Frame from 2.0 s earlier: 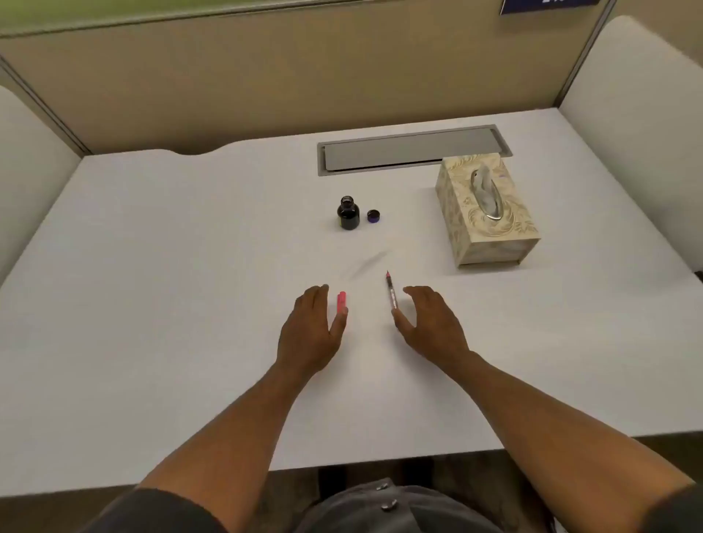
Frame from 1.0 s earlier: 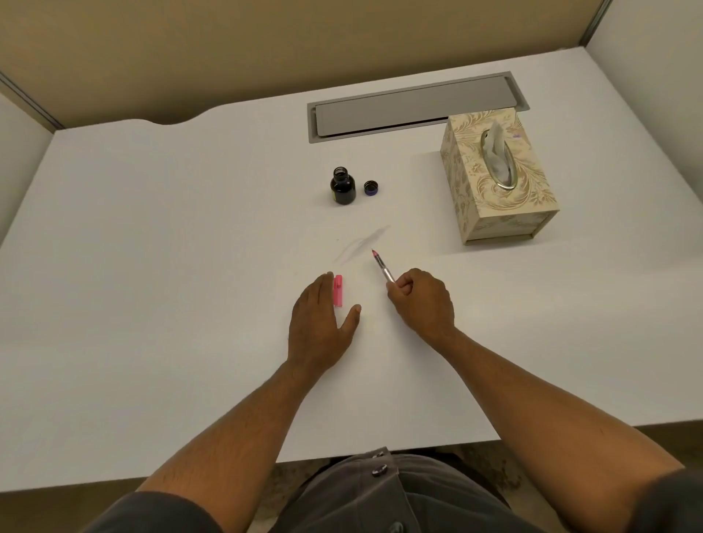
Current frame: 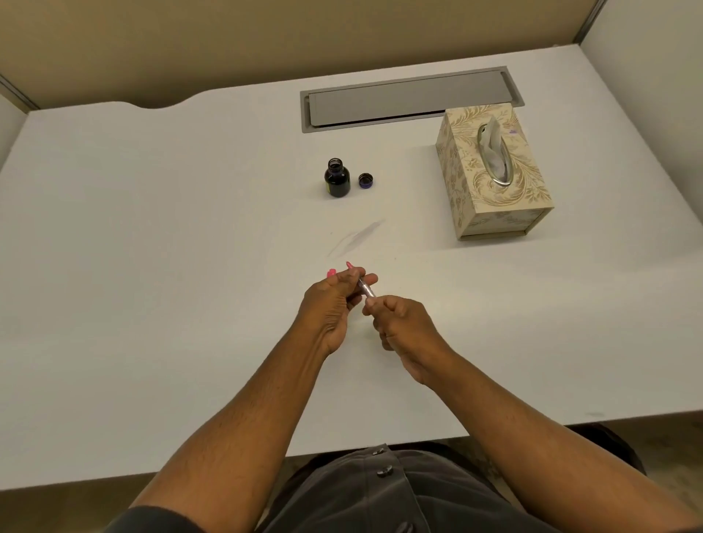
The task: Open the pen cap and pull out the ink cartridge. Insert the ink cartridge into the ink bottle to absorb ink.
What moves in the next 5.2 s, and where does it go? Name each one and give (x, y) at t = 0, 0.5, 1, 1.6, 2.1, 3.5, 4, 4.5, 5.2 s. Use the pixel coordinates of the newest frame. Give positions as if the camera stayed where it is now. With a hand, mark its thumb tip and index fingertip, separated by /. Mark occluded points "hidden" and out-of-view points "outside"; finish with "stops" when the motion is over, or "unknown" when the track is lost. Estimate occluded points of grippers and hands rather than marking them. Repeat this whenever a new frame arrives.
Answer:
pen nib section with ink cartridge: (361, 281) (369, 280) (371, 282) (368, 283) (368, 286) (340, 282) (353, 295) (359, 300) (360, 295)
silver-pink pen barrel: (371, 295) (384, 309) (386, 313) (387, 321) (383, 320) (388, 343) (405, 278) (401, 275) (412, 294)
left hand: (357, 274)/(367, 275) (364, 270)/(374, 270) (365, 273)/(376, 273) (363, 272)/(373, 272) (364, 275)/(374, 278) (333, 257)/(342, 262) (349, 271)/(357, 276) (355, 277)/(363, 280) (356, 272)/(365, 276)
right hand: (371, 295)/(362, 316) (383, 286)/(368, 313) (383, 292)/(369, 313) (376, 299)/(369, 315) (382, 294)/(362, 317) (382, 328)/(372, 336) (402, 279)/(404, 288) (401, 270)/(409, 284) (370, 308)/(357, 330)

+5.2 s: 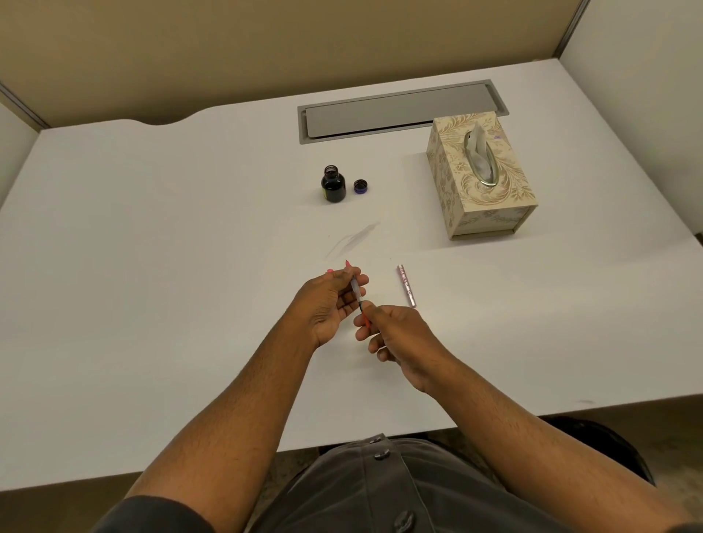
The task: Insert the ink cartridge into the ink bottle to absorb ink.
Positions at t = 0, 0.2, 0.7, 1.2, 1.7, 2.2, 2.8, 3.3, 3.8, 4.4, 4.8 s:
right hand: (366, 300)/(354, 323) (361, 299)/(356, 321) (359, 308)/(362, 325) (365, 312)/(358, 325) (369, 309)/(356, 327) (359, 321)/(359, 332) (370, 314)/(354, 330) (370, 311)/(358, 327) (359, 317)/(364, 329) (363, 323)/(360, 333) (371, 316)/(356, 331)

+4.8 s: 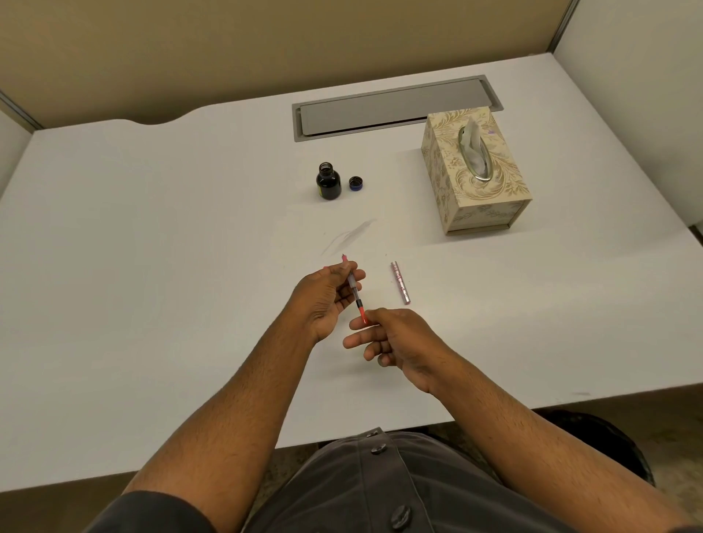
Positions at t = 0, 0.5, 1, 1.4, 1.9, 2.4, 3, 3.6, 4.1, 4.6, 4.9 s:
pen nib section with ink cartridge: (355, 289) (355, 290) (356, 290) (357, 290) (354, 290) (355, 291) (353, 294) (337, 275) (347, 236) (345, 179) (343, 144)
left hand: (350, 262)/(357, 267) (350, 266)/(358, 268) (351, 265)/(359, 267) (352, 267)/(360, 268) (350, 267)/(358, 269) (350, 268)/(360, 270) (348, 270)/(356, 271) (332, 250)/(338, 252) (332, 208)/(332, 225) (341, 174)/(344, 165) (338, 149)/(343, 146)
right hand: (366, 312)/(352, 327) (352, 317)/(359, 329) (368, 312)/(350, 329) (359, 315)/(360, 328) (364, 319)/(355, 330) (370, 320)/(353, 331) (362, 319)/(350, 327) (340, 314)/(342, 316) (364, 263)/(358, 266) (366, 190)/(362, 193) (361, 125)/(360, 133)

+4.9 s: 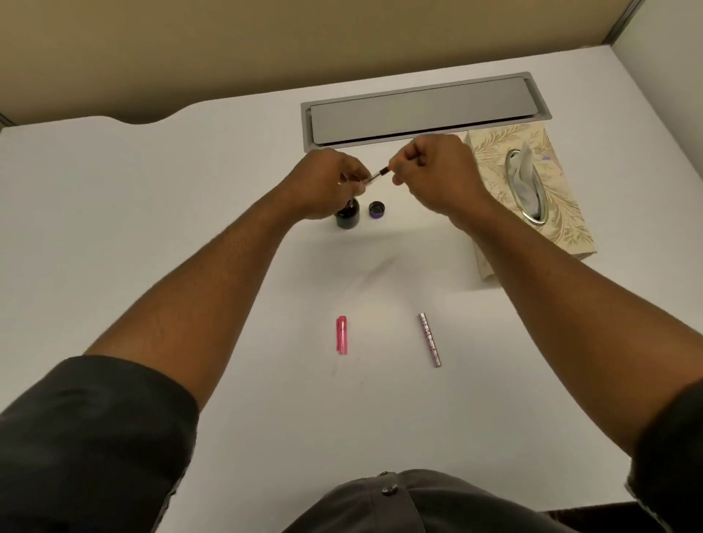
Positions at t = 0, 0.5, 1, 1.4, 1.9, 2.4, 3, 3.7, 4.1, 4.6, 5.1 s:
pen nib section with ink cartridge: (369, 179) (347, 160) (343, 163) (344, 162) (343, 152) (343, 153) (345, 153) (342, 164) (342, 174) (343, 180) (344, 181)
left hand: (362, 183)/(368, 177) (348, 168)/(348, 166) (348, 170)/(345, 165) (350, 168)/(343, 164) (355, 159)/(339, 158) (360, 161)/(342, 160) (356, 160)/(348, 158) (353, 168)/(345, 166) (355, 176)/(346, 175) (354, 184)/(346, 182) (353, 186)/(345, 184)
right hand: (395, 158)/(392, 169) (348, 119)/(349, 125) (339, 120)/(334, 121) (343, 117)/(336, 118) (349, 108)/(340, 108) (351, 110)/(336, 110) (343, 112)/(338, 110) (334, 119)/(343, 125) (333, 134)/(342, 138) (335, 143)/(340, 145) (335, 145)/(339, 144)

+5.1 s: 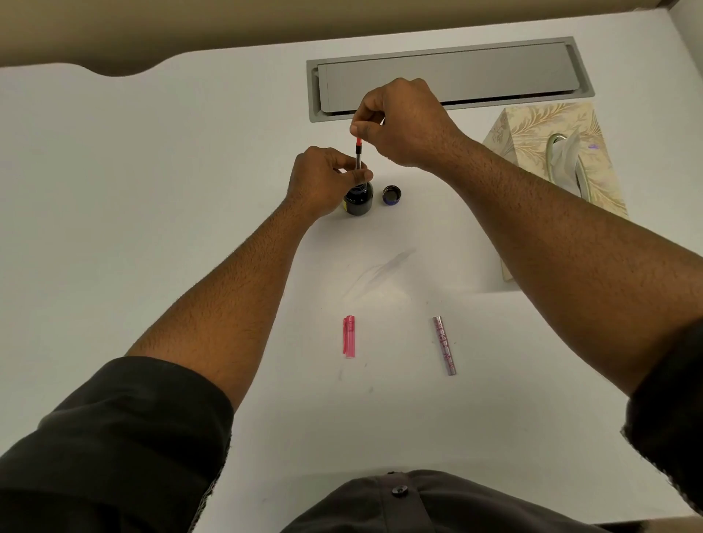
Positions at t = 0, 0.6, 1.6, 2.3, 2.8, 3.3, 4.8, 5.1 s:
right hand: (351, 119)/(355, 118) (347, 114)/(366, 118) (347, 120)/(364, 126) (348, 108)/(366, 120) (347, 110)/(365, 122) (348, 118)/(364, 123) (348, 131)/(359, 120) (339, 127)/(362, 117)

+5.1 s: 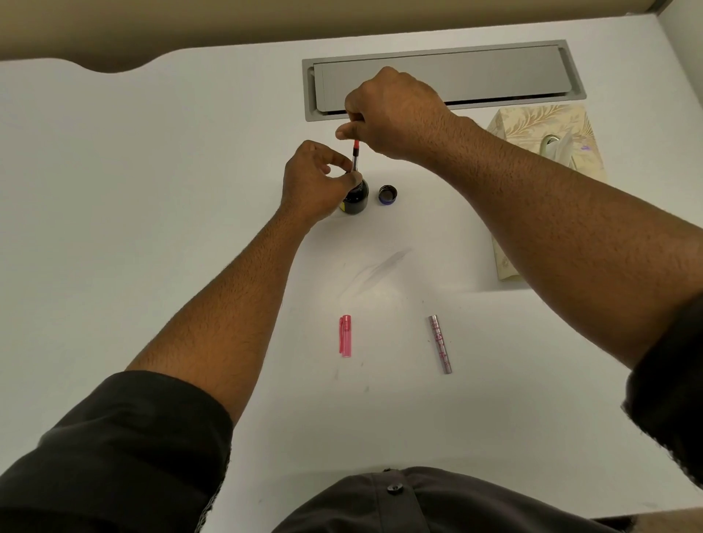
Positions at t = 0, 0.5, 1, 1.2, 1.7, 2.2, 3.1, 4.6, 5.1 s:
right hand: (335, 125)/(359, 116) (360, 127)/(353, 117) (348, 128)/(355, 111) (358, 127)/(359, 118) (339, 125)/(366, 116) (352, 123)/(363, 117) (339, 125)/(358, 118) (336, 126)/(359, 118) (346, 130)/(359, 118)

